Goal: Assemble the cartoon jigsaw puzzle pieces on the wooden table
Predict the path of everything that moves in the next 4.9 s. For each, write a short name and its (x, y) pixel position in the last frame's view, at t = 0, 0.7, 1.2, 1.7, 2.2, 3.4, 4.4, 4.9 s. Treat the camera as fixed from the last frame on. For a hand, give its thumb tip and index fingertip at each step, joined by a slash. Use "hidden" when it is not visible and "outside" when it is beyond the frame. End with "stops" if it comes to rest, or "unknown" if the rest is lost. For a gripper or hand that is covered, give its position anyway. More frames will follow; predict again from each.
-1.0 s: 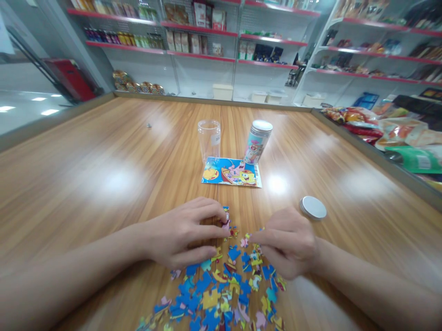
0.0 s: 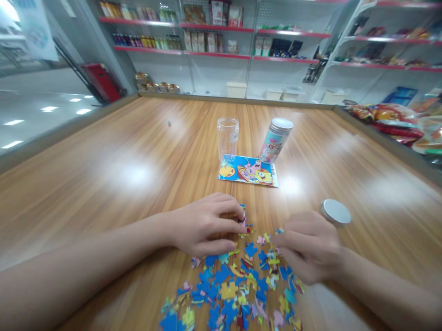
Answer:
small pink puzzle piece: (261, 240) (256, 234) (257, 232) (257, 231) (258, 231) (258, 229) (264, 222) (262, 219)
left hand: (234, 249)/(248, 236) (229, 245)/(247, 235) (231, 246)/(247, 235) (232, 247)/(248, 236) (232, 248)/(247, 236) (232, 249)/(248, 235) (229, 231)/(247, 233) (229, 230)/(247, 230)
right hand: (282, 240)/(276, 254) (263, 232)/(263, 229) (262, 231)/(267, 229) (262, 231)/(265, 228) (262, 231)/(264, 229) (261, 230)/(262, 227) (266, 225)/(260, 223) (261, 232)/(257, 232)

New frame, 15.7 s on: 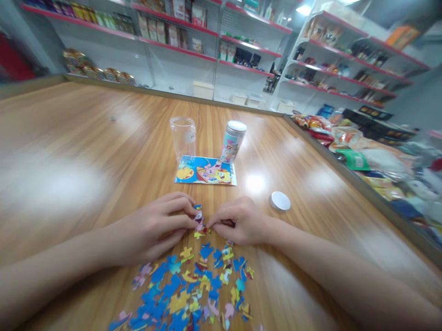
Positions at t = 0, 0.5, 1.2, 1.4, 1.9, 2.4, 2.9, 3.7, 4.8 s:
left hand: (183, 228)/(201, 231) (184, 227)/(201, 229) (185, 229)/(201, 230) (186, 229)/(201, 231) (186, 229)/(200, 230) (186, 229)/(202, 230) (186, 229)/(201, 230) (186, 229)/(200, 230) (183, 217)/(197, 220)
right hand: (218, 226)/(208, 230) (220, 215)/(217, 215) (226, 237)/(228, 235) (225, 239)/(229, 237) (227, 248)/(226, 243) (230, 243)/(235, 238) (239, 224)/(242, 219) outside outside

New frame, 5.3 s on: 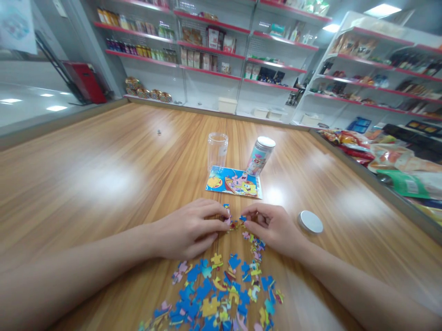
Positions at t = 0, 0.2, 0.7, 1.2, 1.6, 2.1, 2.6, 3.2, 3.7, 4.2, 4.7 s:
right hand: (246, 224)/(242, 217) (246, 225)/(242, 221) (243, 225)/(240, 223) (243, 225)/(244, 222) (242, 226)/(242, 221) (242, 228)/(237, 219) (243, 228)/(238, 220) (242, 228)/(239, 220) (242, 228)/(239, 220) (244, 223)/(246, 227) (245, 226)/(242, 227)

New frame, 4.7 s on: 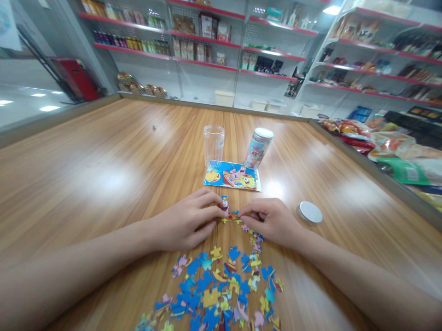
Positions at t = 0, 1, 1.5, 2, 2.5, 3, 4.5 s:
yellow patterned puzzle piece: (255, 260) (253, 260) (246, 256) (243, 246) (239, 237) (235, 233) (233, 233)
left hand: (213, 223)/(226, 222) (213, 223)/(226, 222) (213, 223)/(227, 221) (214, 222)/(228, 221) (215, 222)/(229, 220) (214, 223)/(227, 222) (214, 230)/(234, 226)
right hand: (244, 218)/(242, 219) (252, 266)/(257, 250) (251, 273)/(255, 240) (247, 253)/(246, 242) (241, 248)/(243, 233) (241, 237)/(240, 230) (241, 232)/(242, 234)

